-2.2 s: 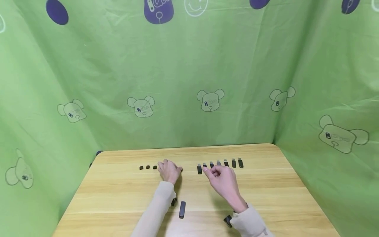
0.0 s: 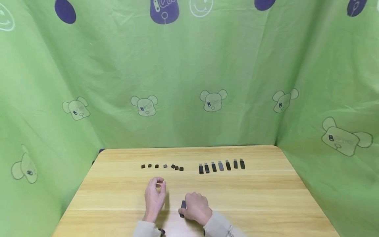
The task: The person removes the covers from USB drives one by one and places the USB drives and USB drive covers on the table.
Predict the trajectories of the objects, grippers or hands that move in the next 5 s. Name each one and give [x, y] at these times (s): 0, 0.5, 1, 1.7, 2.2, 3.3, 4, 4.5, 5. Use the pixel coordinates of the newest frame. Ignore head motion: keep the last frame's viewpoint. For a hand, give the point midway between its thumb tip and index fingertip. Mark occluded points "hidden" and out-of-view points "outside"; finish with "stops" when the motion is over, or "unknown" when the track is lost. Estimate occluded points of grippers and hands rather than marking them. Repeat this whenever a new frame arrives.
black USB drive: [182, 211] [185, 207] [185, 209] [185, 200] [188, 179] [186, 185] [188, 183] [208, 175] [207, 163]
black USB drive cover: [184, 203] [182, 202] [181, 205] [181, 196] [185, 173] [183, 179] [184, 178] [159, 169] [165, 171]
left hand: [174, 180] [175, 182] [177, 183] [180, 184] [186, 176] [194, 179] [194, 176] [169, 168] [176, 173]
right hand: [193, 207] [197, 209] [198, 209] [195, 202] [196, 182] [195, 188] [199, 190] [217, 181] [216, 167]

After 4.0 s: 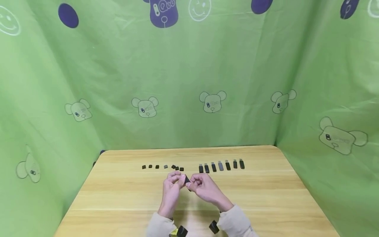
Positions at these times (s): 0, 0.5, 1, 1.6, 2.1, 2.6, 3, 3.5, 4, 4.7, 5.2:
black USB drive: [188, 182] [208, 175] [207, 163] [198, 164] [195, 169] stops
black USB drive cover: [184, 177] [159, 169] [166, 171] [168, 174] [168, 174] [169, 174] [169, 174] [171, 174] [175, 167] [185, 166] [188, 168]
left hand: [194, 176] [170, 168] [176, 173] [177, 175] [178, 175] [178, 175] [178, 176] [180, 175] [185, 168] [193, 166] [196, 167]
right hand: [199, 189] [216, 180] [216, 167] [207, 168] [204, 171] [205, 172] [207, 174] [205, 173] [209, 164] [219, 160] [224, 169]

